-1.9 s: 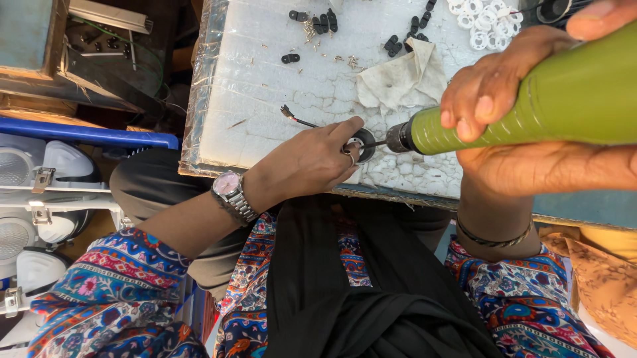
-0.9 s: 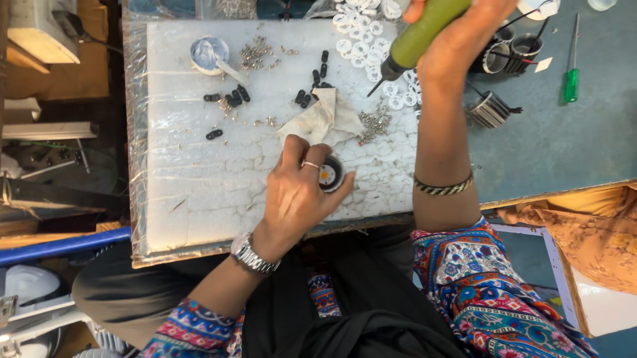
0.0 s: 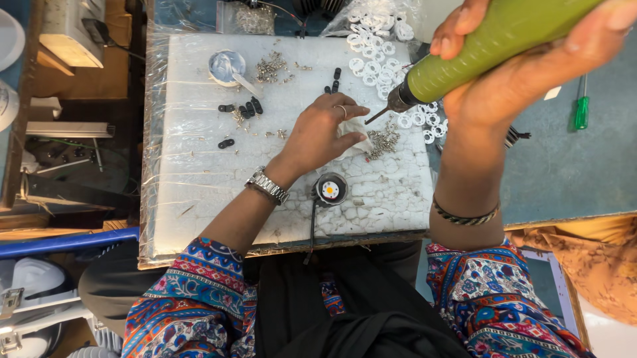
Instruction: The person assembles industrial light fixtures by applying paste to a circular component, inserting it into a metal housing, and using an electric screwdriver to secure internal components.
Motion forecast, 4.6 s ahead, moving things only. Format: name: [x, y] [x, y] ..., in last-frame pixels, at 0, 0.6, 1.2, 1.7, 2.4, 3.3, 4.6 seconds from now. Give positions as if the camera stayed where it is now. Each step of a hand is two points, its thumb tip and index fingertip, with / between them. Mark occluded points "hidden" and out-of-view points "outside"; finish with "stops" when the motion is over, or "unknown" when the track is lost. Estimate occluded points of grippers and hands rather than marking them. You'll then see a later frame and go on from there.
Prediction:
green electric screwdriver: [488, 45] [495, 38] [466, 63] [459, 76] [441, 164] [431, 154] [421, 128]
left hand: [361, 137]/[365, 113] [363, 143]/[348, 137] [349, 147]/[341, 139] [334, 149]/[337, 128] [321, 205]/[323, 193] [321, 204]/[323, 192] [324, 213]/[323, 195]
right hand: [621, 37]/[499, 11] [634, 62]/[490, 31] [603, 77]/[494, 31] [588, 67]/[512, 51] [522, 171]/[496, 150] [522, 179]/[461, 142] [492, 173]/[391, 125]

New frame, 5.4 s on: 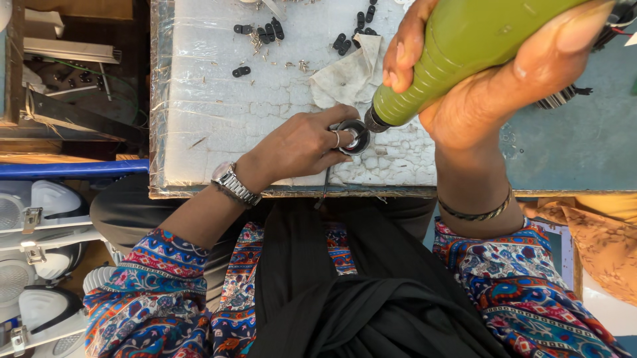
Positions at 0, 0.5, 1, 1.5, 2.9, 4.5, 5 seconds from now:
green electric screwdriver: [463, 45] [490, 54] [492, 59] [487, 70] [490, 103] [498, 94] [479, 102]
left hand: [347, 161]/[350, 142] [351, 159]/[354, 122] [350, 158]/[354, 121] [350, 159]/[361, 110] [352, 163]/[353, 116] [361, 159]/[344, 128] [341, 164]/[340, 141]
right hand: [578, 58]/[431, 20] outside/[453, 61] [636, 102]/[492, 41] [633, 109]/[492, 34] [632, 164]/[494, 56] [608, 102]/[586, 89] [582, 90]/[548, 85]

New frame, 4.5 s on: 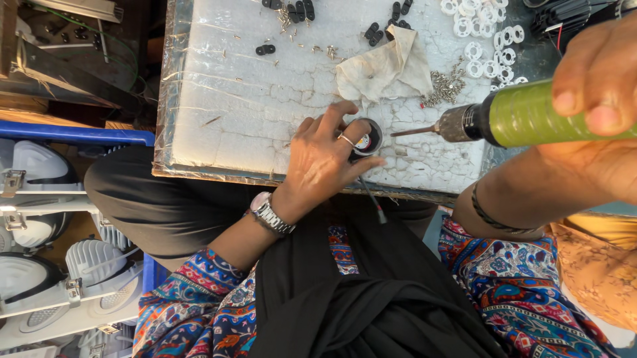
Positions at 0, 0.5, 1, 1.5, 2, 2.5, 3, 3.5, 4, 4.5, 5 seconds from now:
green electric screwdriver: [542, 112] [524, 119] [507, 95] [509, 95] [515, 89] [517, 94] [516, 81] [514, 93] [501, 81] [489, 64] [494, 66]
left hand: [379, 162]/[366, 128] [357, 165]/[359, 141] [354, 167]/[358, 148] [356, 166]/[357, 145] [355, 167]/[356, 147] [353, 167]/[361, 129] [350, 165]/[358, 150] [354, 163]/[358, 107] [353, 164]/[363, 111] [355, 162]/[364, 116] [354, 162]/[362, 117]
right hand: outside outside/[606, 111] outside/[547, 73] outside/[540, 69] outside/[529, 63] outside/[524, 66] outside/[518, 61] outside/[557, 71] outside/[516, 54] outside/[491, 59] outside/[479, 65]

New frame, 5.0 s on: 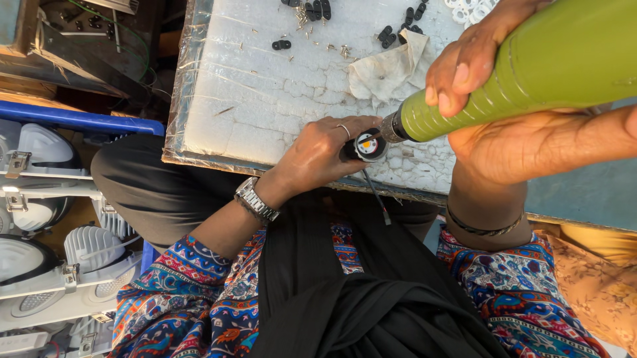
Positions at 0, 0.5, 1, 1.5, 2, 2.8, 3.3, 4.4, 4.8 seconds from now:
green electric screwdriver: [518, 72] [517, 82] [539, 111] [545, 118] [541, 122] [533, 111] [532, 101] [523, 105] [531, 121]
left hand: [365, 163]/[377, 119] [364, 164]/[378, 119] [365, 167]/[376, 120] [361, 173]/[364, 154] [361, 171]/[363, 155] [361, 172]/[364, 150] [361, 173]/[361, 151] [360, 176]/[356, 156] [359, 172]/[363, 149]
right hand: outside/[503, 70] outside/[533, 16] outside/[598, 88] outside/[625, 99] outside/[621, 108] outside/[574, 79] outside/[543, 80] outside/[517, 51] outside/[543, 62]

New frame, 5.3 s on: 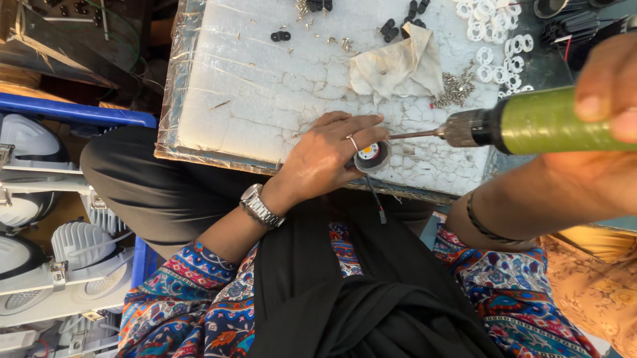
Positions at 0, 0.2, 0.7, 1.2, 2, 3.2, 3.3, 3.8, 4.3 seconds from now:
green electric screwdriver: [547, 121] [529, 136] [523, 121] [523, 147] [603, 60] hidden hidden hidden hidden
black finned LED housing with cable: [369, 154] [369, 148] [369, 147] [367, 148] [371, 155] [334, 133] [342, 139] [396, 176] [401, 179]
left hand: [362, 169]/[382, 130] [369, 164]/[380, 123] [368, 163]/[377, 122] [372, 164]/[376, 124] [371, 174]/[382, 129] [363, 148]/[332, 100] [372, 157]/[341, 108] [428, 191]/[396, 141] [434, 196]/[411, 153]
right hand: outside/[632, 121] outside/[610, 136] outside/[563, 96] [606, 144]/[530, 163] outside [407, 155]/[440, 126] [409, 163]/[437, 137] [425, 172]/[412, 140] [428, 147]/[411, 137]

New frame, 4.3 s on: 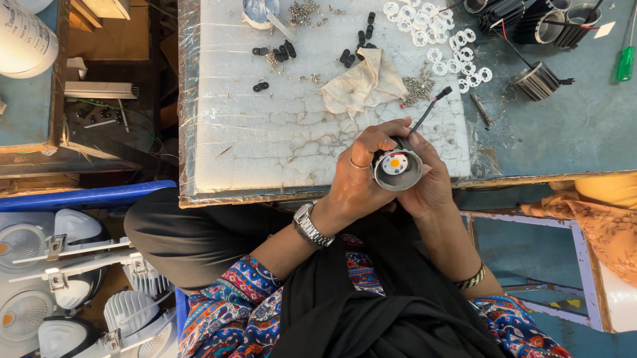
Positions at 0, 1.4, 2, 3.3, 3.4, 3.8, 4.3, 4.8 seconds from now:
black finned LED housing with cable: [397, 167] [397, 149] [390, 161] [346, 154] stops
left hand: [425, 173]/[391, 139] [400, 168]/[403, 138] [364, 148]/[383, 158] [360, 173]/[346, 135] [359, 173]/[344, 135] [357, 174]/[347, 136] [348, 170]/[350, 145] [348, 175]/[349, 149]
right hand: [418, 135]/[400, 130] [428, 134]/[429, 131] [423, 151]/[429, 145] [373, 180]/[392, 176] [375, 176]/[384, 170] [372, 140]/[389, 140] [342, 188]/[352, 187] [353, 189]/[352, 185]

